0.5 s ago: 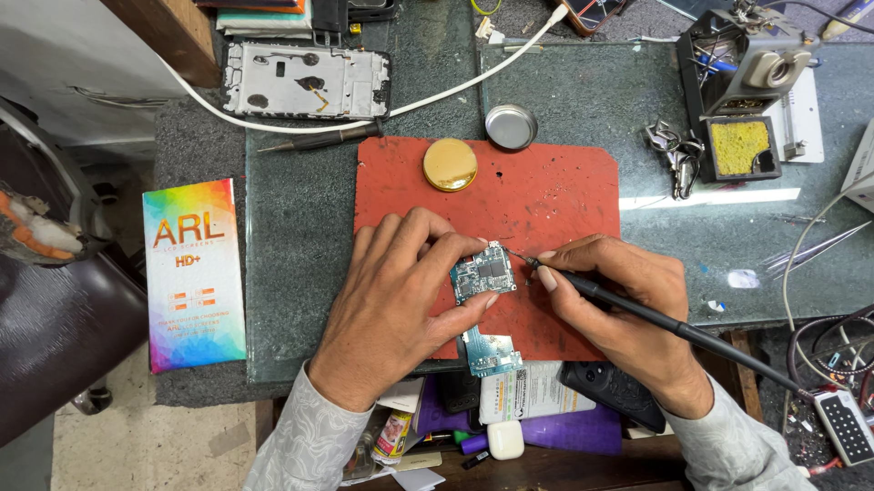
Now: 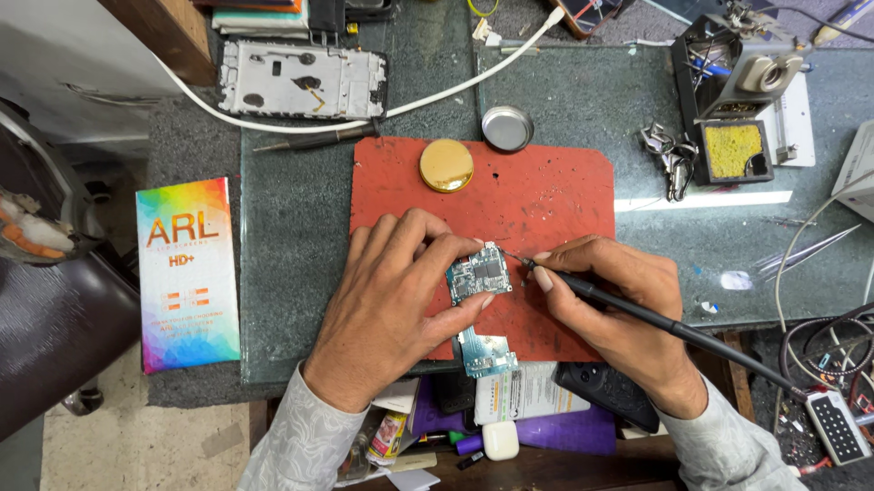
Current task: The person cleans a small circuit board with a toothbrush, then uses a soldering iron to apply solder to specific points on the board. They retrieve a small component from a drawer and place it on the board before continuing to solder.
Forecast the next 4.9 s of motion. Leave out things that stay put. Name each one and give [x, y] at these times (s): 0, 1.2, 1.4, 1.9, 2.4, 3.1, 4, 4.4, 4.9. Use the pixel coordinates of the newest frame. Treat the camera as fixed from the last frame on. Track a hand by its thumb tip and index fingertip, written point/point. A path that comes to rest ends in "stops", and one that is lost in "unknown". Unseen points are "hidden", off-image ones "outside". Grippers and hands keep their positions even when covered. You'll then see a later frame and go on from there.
small teal circuit board: [479, 303] [454, 315] [447, 322] [449, 301] [447, 300] stops
black soldering iron: [639, 312] [652, 278] [656, 266] [632, 282] [621, 288] stops
left hand: [484, 305]/[474, 251] [453, 323]/[457, 262] [444, 315]/[450, 261] [449, 265]/[377, 185] [452, 258]/[389, 179] [456, 254]/[390, 159] stops
right hand: [545, 278]/[548, 266] [561, 264]/[559, 248] [561, 259]/[555, 242] [540, 265]/[538, 257] [529, 273]/[526, 257] [528, 271]/[525, 255] [533, 261]/[531, 245] stops

